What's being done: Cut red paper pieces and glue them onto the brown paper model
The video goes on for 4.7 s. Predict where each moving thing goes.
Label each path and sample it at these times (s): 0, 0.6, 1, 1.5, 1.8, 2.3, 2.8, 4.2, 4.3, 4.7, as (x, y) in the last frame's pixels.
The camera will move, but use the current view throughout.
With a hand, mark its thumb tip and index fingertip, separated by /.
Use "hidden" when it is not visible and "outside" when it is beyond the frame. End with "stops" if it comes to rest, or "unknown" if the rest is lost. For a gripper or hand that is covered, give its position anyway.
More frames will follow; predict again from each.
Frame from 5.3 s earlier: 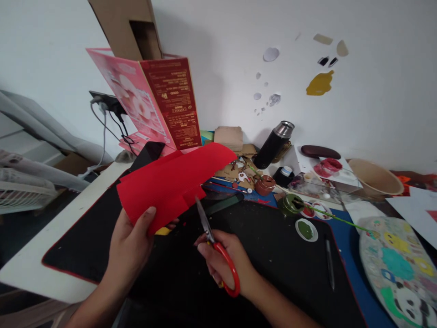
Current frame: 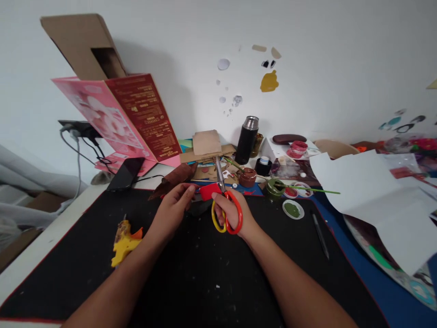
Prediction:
scissors with red and yellow handles: (224, 197) (216, 203) (205, 210) (208, 215) (207, 217) (208, 215) (207, 214) (209, 213) (210, 211) (221, 199)
small red paper piece: (210, 191) (187, 183) (176, 177) (180, 181) (182, 184) (184, 185) (183, 185) (186, 186) (186, 185) (199, 193)
right hand: (210, 192)/(215, 199) (206, 194)/(200, 201) (203, 207)/(191, 208) (194, 208)/(192, 216) (191, 211)/(193, 219) (192, 210)/(196, 219) (191, 211)/(200, 221) (191, 213)/(202, 220) (192, 210)/(202, 216) (207, 191)/(210, 200)

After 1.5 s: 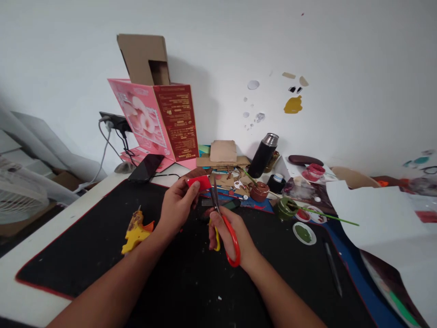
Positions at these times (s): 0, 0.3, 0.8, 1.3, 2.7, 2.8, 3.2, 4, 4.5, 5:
scissors with red and yellow handles: (221, 220) (220, 222) (221, 220) (220, 219) (221, 219) (222, 218) (236, 207) (228, 214) (223, 216) (219, 217)
small red paper piece: (201, 182) (202, 186) (203, 187) (203, 187) (204, 188) (204, 188) (215, 198) (218, 199) (200, 182) (197, 182)
left hand: (201, 181)/(195, 193) (204, 185)/(197, 195) (205, 186)/(198, 196) (204, 186)/(198, 196) (206, 187)/(199, 197) (206, 186)/(200, 196) (218, 195)/(208, 202) (224, 201)/(217, 206) (205, 181)/(199, 193) (201, 179)/(198, 193)
right hand: (210, 211)/(204, 218) (207, 213)/(205, 222) (208, 212)/(207, 222) (206, 213)/(211, 225) (204, 216)/(213, 225) (206, 213)/(213, 221) (225, 197)/(224, 206) (213, 206)/(216, 212) (217, 207)/(206, 213) (212, 211)/(205, 219)

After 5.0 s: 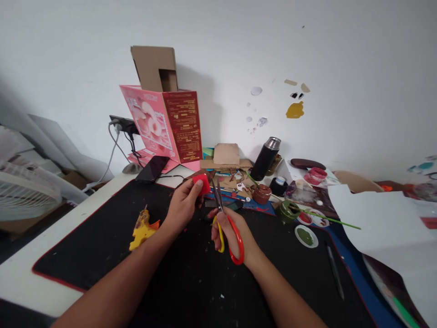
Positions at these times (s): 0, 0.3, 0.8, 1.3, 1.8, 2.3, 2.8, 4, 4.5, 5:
right hand: (216, 210)/(209, 218) (211, 215)/(207, 222) (210, 214)/(207, 224) (210, 214)/(208, 225) (209, 215)/(208, 226) (209, 215)/(211, 227) (209, 214)/(210, 226) (206, 217)/(212, 227) stops

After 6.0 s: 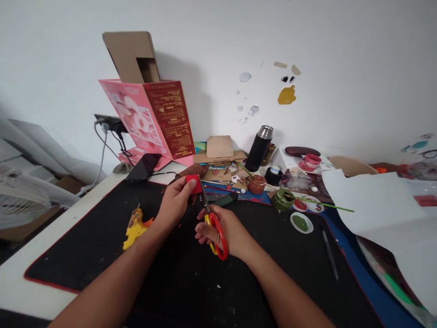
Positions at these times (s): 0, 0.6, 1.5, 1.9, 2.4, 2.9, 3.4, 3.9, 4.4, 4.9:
scissors with red and yellow handles: (210, 216) (212, 216) (214, 215) (217, 212) (228, 202) (227, 204) (226, 203) (220, 206) (217, 209) (215, 213)
small red paper piece: (195, 183) (196, 184) (197, 186) (196, 185) (206, 189) (213, 189) (205, 184) (191, 172) (188, 172) (194, 175)
left hand: (199, 180)/(195, 192) (200, 181)/(195, 193) (201, 183)/(197, 195) (199, 181)/(196, 194) (211, 186)/(205, 198) (217, 194)/(213, 201) (211, 188)/(207, 195) (195, 175)/(191, 188) (192, 174)/(189, 188) (198, 178)/(195, 189)
right hand: (189, 228)/(199, 219) (196, 217)/(199, 220) (195, 212)/(205, 225) (201, 206)/(207, 218) (213, 196)/(214, 204) (211, 200)/(216, 205) (212, 198)/(214, 205) (215, 202)/(206, 205) (209, 203)/(203, 210) (202, 208)/(201, 216)

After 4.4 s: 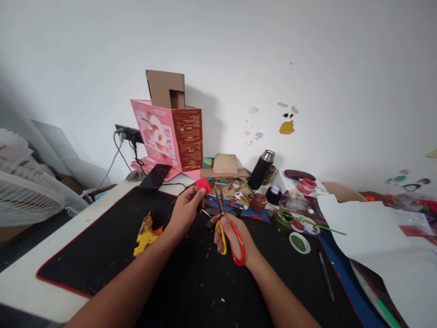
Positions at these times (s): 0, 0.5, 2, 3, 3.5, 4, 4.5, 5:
scissors with red and yellow handles: (225, 221) (224, 225) (231, 221) (237, 216) (225, 225) stops
small red paper piece: (203, 186) (208, 189) (197, 183) (192, 180) (207, 188) (210, 190) stops
left hand: (208, 188)/(202, 200) (212, 191)/(207, 201) (201, 184)/(195, 195) (198, 182)/(191, 193) (211, 191)/(206, 202) (217, 195)/(212, 201) (218, 196)/(212, 204) (219, 198)/(211, 206)
right hand: (221, 215)/(212, 222) (214, 219)/(209, 227) (222, 213)/(216, 220) (228, 208)/(222, 215) (215, 219)/(212, 226) (212, 222)/(211, 229) (211, 223)/(212, 231) (210, 224)/(214, 232)

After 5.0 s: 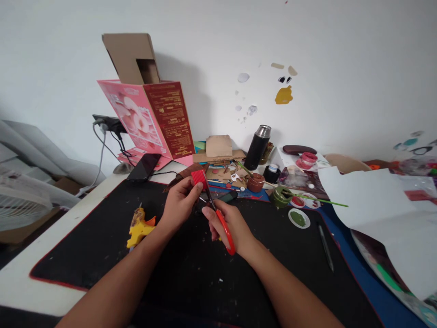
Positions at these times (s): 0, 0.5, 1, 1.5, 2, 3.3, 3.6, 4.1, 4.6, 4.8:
right hand: (200, 210)/(206, 218) (201, 210)/(206, 217) (200, 210)/(206, 217) (201, 209)/(208, 219) (201, 208)/(207, 218) (200, 209)/(206, 216) (199, 210)/(206, 217) (200, 211)/(205, 217) (196, 226)/(203, 214) (196, 228)/(202, 215)

